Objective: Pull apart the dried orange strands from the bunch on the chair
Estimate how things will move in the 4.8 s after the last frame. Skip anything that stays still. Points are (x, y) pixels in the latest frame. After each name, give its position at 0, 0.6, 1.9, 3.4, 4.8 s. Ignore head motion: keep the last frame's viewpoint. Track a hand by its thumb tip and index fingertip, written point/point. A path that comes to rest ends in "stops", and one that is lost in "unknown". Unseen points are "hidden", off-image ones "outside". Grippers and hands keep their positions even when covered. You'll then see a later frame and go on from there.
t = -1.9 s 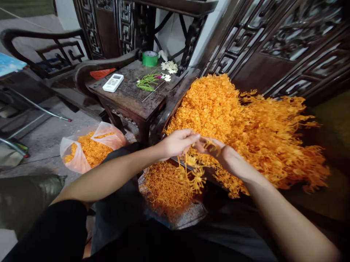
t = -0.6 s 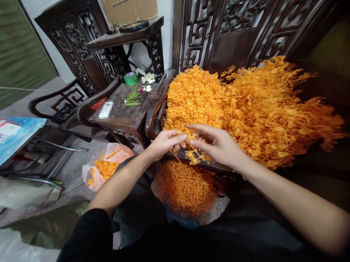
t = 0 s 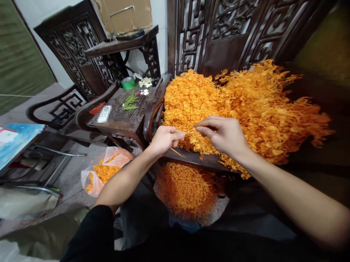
orange branching sprig: (185, 140) (178, 133) (178, 138) (170, 142) (167, 132)
left hand: (188, 132)/(181, 139) (173, 125)/(170, 133) (181, 136)/(173, 141) (180, 130)/(171, 136) (170, 119)/(171, 123)
right hand: (199, 126)/(197, 127) (206, 122)/(205, 118) (224, 107)/(225, 112) (231, 95)/(224, 100) (188, 136)/(197, 140)

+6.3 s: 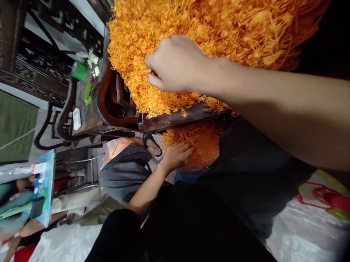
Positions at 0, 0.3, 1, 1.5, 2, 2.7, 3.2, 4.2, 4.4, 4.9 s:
small orange strand piece: hidden hidden hidden hidden hidden (145, 132) (136, 121) (139, 104) (138, 107) (122, 112)
left hand: (190, 152)/(193, 149) (191, 166)/(194, 146) (168, 139)/(167, 135) (162, 137)/(163, 138) (154, 130)/(153, 138) (148, 133)/(147, 139) (134, 114)/(137, 118) (137, 105)/(137, 102) (132, 104)/(134, 106) (127, 110)/(126, 105)
right hand: (152, 73)/(156, 70) (156, 76)/(159, 71) (158, 74)/(157, 71) (153, 77)/(166, 79) (145, 115)/(159, 111) (167, 133)/(172, 131) (140, 128)/(154, 127) (139, 105)/(148, 107) (139, 109)/(147, 110) (139, 93)/(145, 92)

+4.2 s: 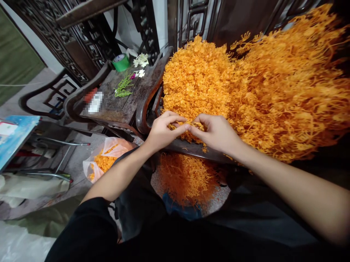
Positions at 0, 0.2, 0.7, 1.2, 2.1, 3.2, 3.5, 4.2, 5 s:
small orange strand piece: (189, 125) (190, 129) (174, 126) (182, 129) (187, 136) hidden hidden hidden hidden
left hand: (189, 126)/(187, 123) (188, 124)/(187, 126) (184, 128)/(184, 123) (176, 127)/(180, 126) (184, 136)/(182, 140) (202, 187)/(200, 190) (199, 191)/(201, 196) (191, 195)/(193, 201) (199, 193)/(205, 195)
right hand: (189, 127)/(194, 131) (188, 130)/(195, 135) (198, 117)/(203, 119) (187, 130)/(190, 130) (191, 131)/(193, 131) (189, 105)/(190, 105) (177, 93)/(177, 88) (182, 96)/(177, 93) (338, 78)/outside

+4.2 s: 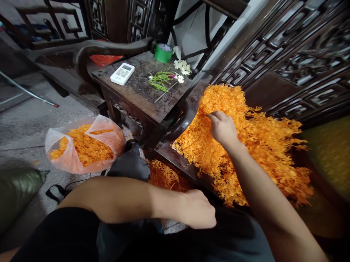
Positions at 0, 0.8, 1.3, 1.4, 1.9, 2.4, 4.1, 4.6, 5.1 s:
long orange branching sprig: hidden hidden hidden hidden hidden hidden hidden outside (348, 197)
left hand: (199, 218)/(198, 223) (228, 225)/(230, 227) (305, 259)/(300, 250) (308, 230)/(302, 222) (276, 191)/(287, 180) (263, 181)/(276, 172) (265, 183)/(263, 167) (339, 205)/outside (306, 192)/(314, 198)
right hand: (213, 122)/(207, 116) (315, 171)/(335, 163) (300, 177)/(306, 176) (293, 180)/(304, 178) (300, 189)/(303, 186) (313, 194)/(307, 186) unknown

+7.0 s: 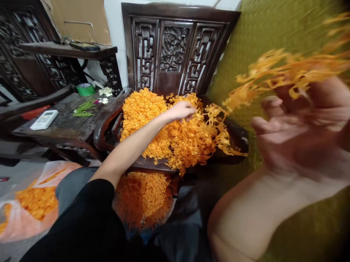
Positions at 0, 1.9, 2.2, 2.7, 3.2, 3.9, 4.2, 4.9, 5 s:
long orange branching sprig: (262, 79) (132, 158) (129, 156) (133, 158) (137, 160) (138, 161) (139, 167) (136, 155) (137, 156)
left hand: (197, 113)/(197, 115) (138, 155)/(134, 159) (135, 153)/(130, 158) (138, 150)/(139, 157) (142, 151)/(144, 158) (145, 154)/(147, 162) (148, 156)/(149, 165) (138, 145)/(136, 150) (139, 142)/(138, 146)
right hand: outside/(294, 72) (158, 124)/(159, 125) (154, 127)/(154, 124) (153, 114)/(142, 121) (165, 111)/(151, 118) (161, 107)/(154, 125) (154, 112)/(158, 124) (148, 124)/(147, 128) (148, 123)/(144, 129)

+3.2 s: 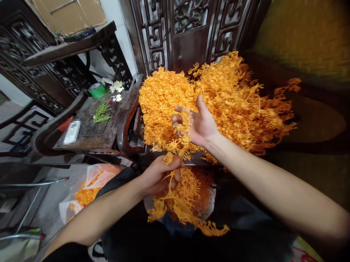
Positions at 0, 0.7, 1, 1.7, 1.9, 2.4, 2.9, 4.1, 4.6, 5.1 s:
long orange branching sprig: (175, 171) (178, 175) (178, 177) (168, 159) (170, 160) (184, 159) (174, 178) (169, 154) (183, 160) (173, 167)
left hand: (180, 159)/(182, 165) (184, 163)/(187, 170) (191, 167)/(192, 175) (169, 147)/(168, 152) (169, 142)/(168, 146) (177, 138)/(176, 144) (178, 155)/(174, 161) (170, 137)/(166, 145) (186, 146)/(180, 154) (171, 134)/(174, 142)
right hand: (202, 93)/(180, 108) (198, 88)/(190, 118) (180, 98)/(189, 113) (174, 116)/(175, 121) (174, 114)/(170, 124) (171, 110)/(177, 121) (191, 91)/(189, 101) (172, 121)/(172, 114) (189, 97)/(187, 105) (171, 113)/(162, 120)

